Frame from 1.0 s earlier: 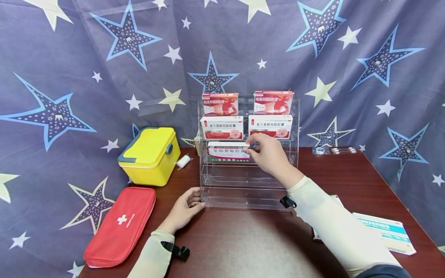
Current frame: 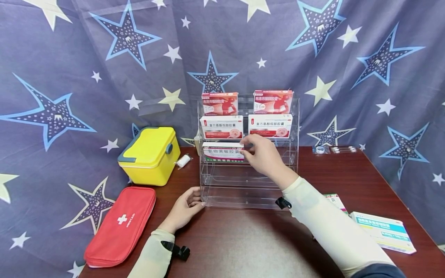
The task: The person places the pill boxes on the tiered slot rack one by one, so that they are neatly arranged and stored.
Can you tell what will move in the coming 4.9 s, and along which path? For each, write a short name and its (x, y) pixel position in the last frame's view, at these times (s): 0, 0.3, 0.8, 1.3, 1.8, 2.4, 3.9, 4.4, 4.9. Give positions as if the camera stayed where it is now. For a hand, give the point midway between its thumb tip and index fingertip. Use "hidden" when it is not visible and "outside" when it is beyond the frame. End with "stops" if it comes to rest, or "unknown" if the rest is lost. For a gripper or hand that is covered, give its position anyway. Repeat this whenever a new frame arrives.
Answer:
white, magenta and green pill box: (334, 202) (334, 202) (334, 202) (334, 202) (334, 202) (334, 202) (325, 205) (327, 198) (328, 193)
right hand: (236, 148) (236, 148) (236, 148) (272, 149) (330, 170) (331, 189) (330, 201) (334, 194) (335, 190)

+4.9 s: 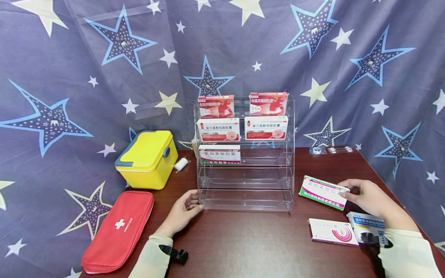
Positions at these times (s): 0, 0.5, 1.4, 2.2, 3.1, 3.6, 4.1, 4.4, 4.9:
white, magenta and green pill box: (324, 193) (334, 161) (271, 136) (266, 153) stops
right hand: (332, 190) (347, 168) (288, 134) (279, 146) (280, 147) (282, 147) (326, 168) (359, 203) (371, 220)

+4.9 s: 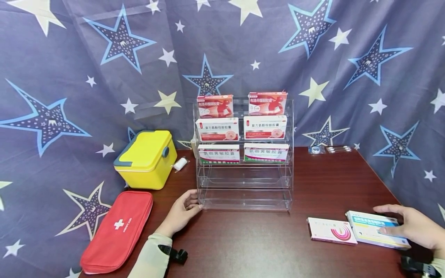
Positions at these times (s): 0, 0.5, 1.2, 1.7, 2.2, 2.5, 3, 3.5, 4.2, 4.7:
white, blue and yellow pill box: (377, 230) (377, 229) (378, 223) (375, 216) (373, 215) (374, 214) (368, 192) (281, 166) (228, 172) (221, 176)
right hand: (369, 218) (371, 220) (373, 213) (376, 206) (377, 206) (378, 205) (378, 189) (295, 165) (232, 169) (226, 172)

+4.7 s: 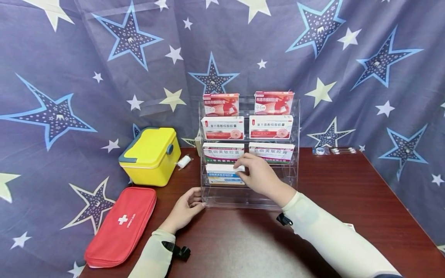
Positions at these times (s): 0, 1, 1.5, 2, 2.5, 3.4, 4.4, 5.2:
white pill box with pink arcs: (350, 227) (350, 227) (350, 227) (350, 227) (350, 227) (339, 232) (343, 226) (334, 172)
right hand: (231, 171) (229, 171) (230, 171) (278, 179) (335, 213) (342, 229) (345, 221) (344, 176)

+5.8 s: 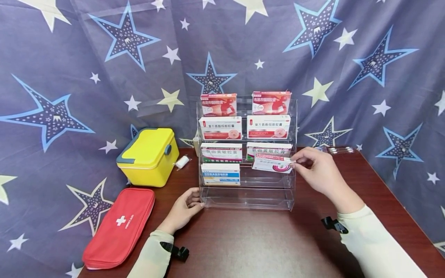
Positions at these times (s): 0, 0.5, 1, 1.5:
white pill box with pink arcs: (273, 164) (267, 174) (267, 176) hidden
right hand: (287, 162) (278, 170) (278, 173) unknown

